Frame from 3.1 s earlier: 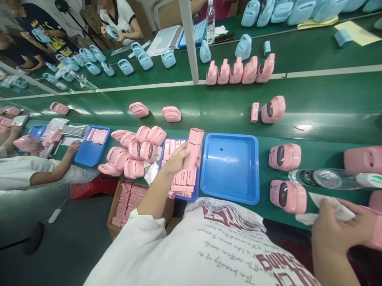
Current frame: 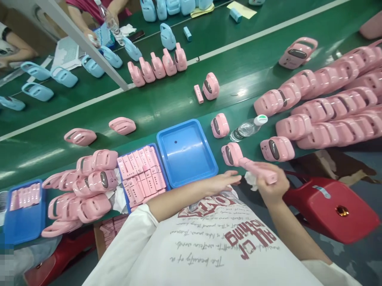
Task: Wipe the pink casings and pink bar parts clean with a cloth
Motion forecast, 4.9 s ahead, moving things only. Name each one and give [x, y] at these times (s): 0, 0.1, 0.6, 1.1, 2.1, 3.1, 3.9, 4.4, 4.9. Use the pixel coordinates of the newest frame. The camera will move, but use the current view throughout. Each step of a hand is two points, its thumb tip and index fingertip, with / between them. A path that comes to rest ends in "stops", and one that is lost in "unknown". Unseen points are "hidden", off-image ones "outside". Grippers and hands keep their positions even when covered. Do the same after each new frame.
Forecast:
white wiping cloth: [252, 180] [260, 174] [250, 166] [249, 166] [198, 171] [169, 148] [214, 153] [225, 135] [183, 112]
pink casing with handle: [220, 126] [220, 126] [220, 126] [220, 126] [220, 126] [220, 126] [220, 126] [215, 125] [173, 102]
pink bar part: [258, 170] [267, 164] [254, 158] [255, 157] [164, 175] [180, 171] [171, 151] [171, 118] [165, 113]
left hand: [244, 179]/[244, 177] [241, 182]/[241, 181] [216, 180]/[215, 180] [214, 181]/[214, 179] [172, 178]/[178, 161] [172, 147]/[186, 152] [169, 142]/[178, 140] [174, 120]/[169, 115] [163, 112]/[163, 110]
right hand: [257, 172]/[258, 166] [271, 166]/[273, 160] [251, 155]/[256, 156] [252, 156]/[256, 157] [204, 179]/[201, 174] [185, 172]/[170, 165] [207, 146]/[206, 134] [218, 125]/[221, 121] [176, 103]/[179, 100]

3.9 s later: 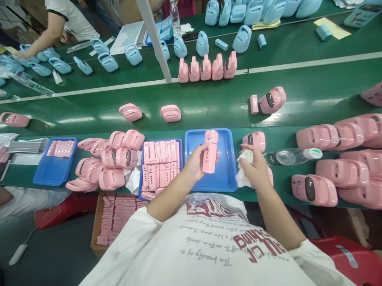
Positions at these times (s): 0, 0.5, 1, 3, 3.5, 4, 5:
white wiping cloth: [245, 168] [257, 153] [218, 117] hidden hidden hidden hidden
pink casing with handle: [254, 142] [249, 140] [213, 105] [247, 113] stops
pink casing with handle: [171, 113] [171, 113] [171, 113] [210, 196] [217, 176] [214, 178] [222, 182]
pink bar part: [210, 152] [206, 120] [200, 112] [230, 122] stops
left hand: [208, 142]/[216, 143] [208, 122]/[204, 115] [198, 111]/[198, 109] [207, 242]/[205, 165] [215, 205]/[202, 159] [210, 213]/[202, 164] [188, 167]/[221, 175]
right hand: [240, 159]/[241, 146] [253, 141]/[257, 138] [215, 106]/[218, 104] unknown

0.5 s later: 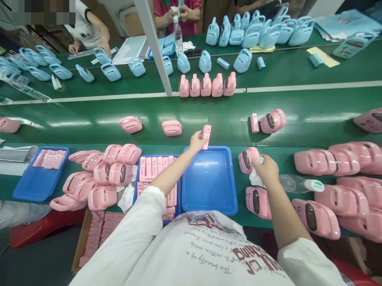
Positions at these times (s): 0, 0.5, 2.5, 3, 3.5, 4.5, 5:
white wiping cloth: [257, 174] [218, 133] hidden hidden hidden hidden [239, 213]
pink casing with handle: [249, 160] [213, 122] [257, 164] stops
pink casing with handle: [172, 128] [172, 128] [215, 256] [222, 226] [218, 233] [226, 233] [211, 197]
pink bar part: [206, 137] [200, 128] [239, 171] stops
left hand: [208, 139]/[203, 131] [198, 126]/[197, 124] outside/[210, 211] [218, 247]/[206, 199] [212, 263]/[205, 206] [189, 205]/[224, 208] [195, 188]/[223, 191]
right hand: [252, 162]/[256, 157] [215, 123]/[218, 120] unknown

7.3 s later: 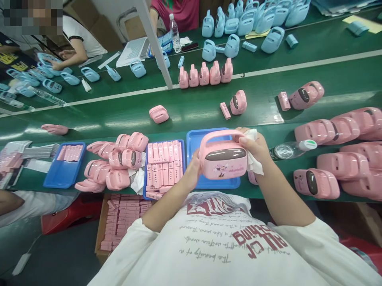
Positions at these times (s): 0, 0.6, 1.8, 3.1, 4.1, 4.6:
white wiping cloth: [253, 153] [255, 163] [244, 165] [259, 158] [235, 162] hidden
pink casing with handle: [223, 156] [214, 156] [216, 152] [256, 141] [257, 137] [257, 137]
pink bar part: hidden hidden hidden [158, 157] [207, 158] [265, 188]
left hand: [205, 158]/[215, 146] [194, 160]/[212, 157] [209, 157]/[206, 143] [161, 159]/[160, 156] [208, 156]/[210, 155] [261, 184]/[256, 189]
right hand: [237, 138]/[237, 140] [242, 136]/[235, 147] [229, 142]/[227, 147] [255, 147]/[262, 147] [229, 150]/[225, 142] [264, 194]/[262, 186]

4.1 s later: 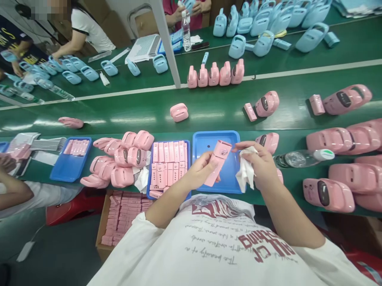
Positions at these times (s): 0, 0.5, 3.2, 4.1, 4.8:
white wiping cloth: [247, 168] hidden hidden [326, 196] [319, 181]
pink casing with handle: [179, 112] [179, 112] [179, 112] [190, 111] [176, 123]
pink bar part: [217, 163] [275, 197] [311, 200] [319, 167] [297, 145]
left hand: [220, 161]/[220, 159] [272, 192]/[265, 197] [306, 209]/[311, 204] [180, 111]/[180, 110] unknown
right hand: [240, 156]/[236, 147] [274, 203]/[273, 195] [307, 192]/[306, 193] [369, 167]/[348, 162] [337, 136]/[309, 149]

